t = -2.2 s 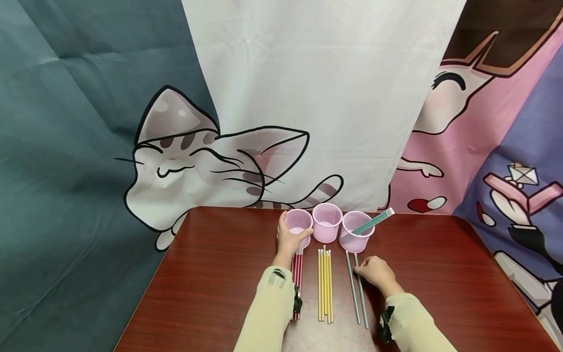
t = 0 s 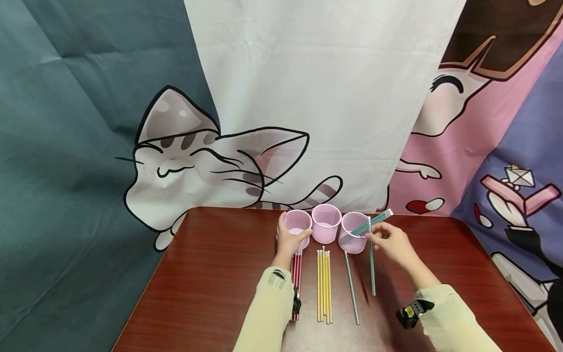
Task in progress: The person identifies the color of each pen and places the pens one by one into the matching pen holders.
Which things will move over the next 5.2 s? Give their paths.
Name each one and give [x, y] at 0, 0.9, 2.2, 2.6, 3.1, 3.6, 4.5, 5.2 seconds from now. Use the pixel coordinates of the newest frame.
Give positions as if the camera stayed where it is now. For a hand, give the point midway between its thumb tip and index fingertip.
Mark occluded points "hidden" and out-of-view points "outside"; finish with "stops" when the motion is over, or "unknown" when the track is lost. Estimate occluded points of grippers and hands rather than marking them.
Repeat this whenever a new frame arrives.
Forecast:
green pencil: [371, 255] [370, 232] [375, 216] [366, 227] stops
right hand: [369, 236] [377, 215] [390, 206] [383, 218] [379, 223] [383, 227] [362, 258] [353, 275]

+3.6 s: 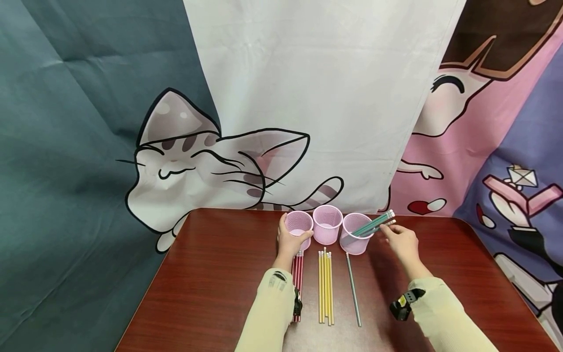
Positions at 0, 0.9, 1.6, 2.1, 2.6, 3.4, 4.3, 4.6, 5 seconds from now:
green pencil: [354, 289] [354, 289] [355, 289] [356, 290] [358, 290] [358, 284] [356, 275] [353, 269] [356, 260]
right hand: [385, 228] [363, 259] [354, 276] [355, 277] [356, 277] [353, 269] [350, 254] [351, 248] [355, 239]

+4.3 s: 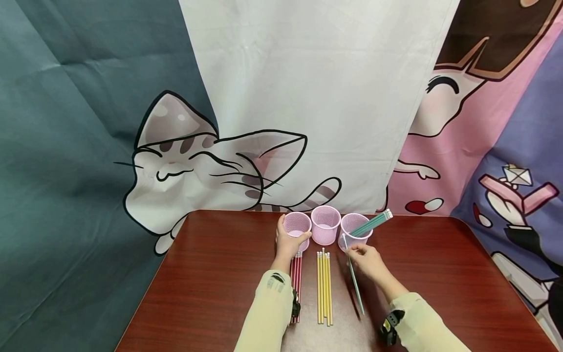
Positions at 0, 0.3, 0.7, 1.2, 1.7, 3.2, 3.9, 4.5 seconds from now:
green pencil: [354, 275] [351, 269] [354, 260] [361, 243] [369, 225] stops
right hand: [348, 254] [349, 248] [353, 239] [364, 222] [377, 207] [382, 223] [383, 226] [381, 228]

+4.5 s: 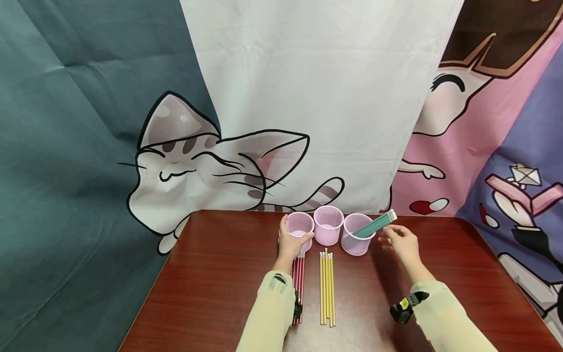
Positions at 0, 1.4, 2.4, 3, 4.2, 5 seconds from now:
yellow pencil: [333, 289] [333, 289] [335, 289] [338, 289] [345, 262] [344, 209]
right hand: [385, 229] [338, 272] [336, 276] [336, 276] [341, 245] [346, 193]

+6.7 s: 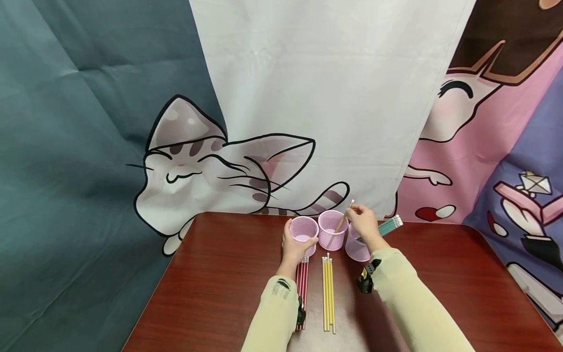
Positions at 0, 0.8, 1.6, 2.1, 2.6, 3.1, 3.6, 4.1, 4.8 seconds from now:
yellow pencil: [333, 295] [333, 295] [333, 295] [333, 295] [334, 296] [334, 296] [341, 296] [346, 290] [340, 281]
right hand: [350, 208] [350, 211] [336, 271] [335, 280] [337, 280] [337, 280] [337, 279] [341, 273] [338, 264]

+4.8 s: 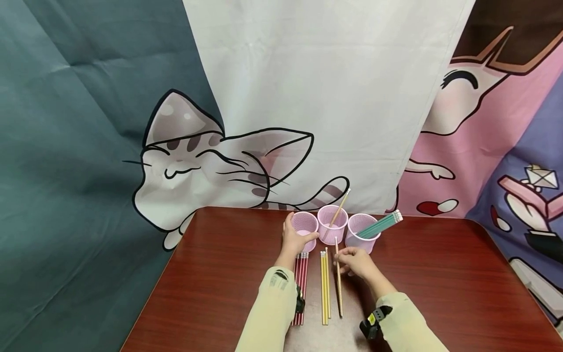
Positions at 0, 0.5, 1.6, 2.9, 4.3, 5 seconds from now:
yellow pencil: [339, 277] [339, 256] [348, 206] [342, 212] stops
right hand: [337, 259] [339, 239] [350, 190] [349, 203] [350, 208] [334, 242]

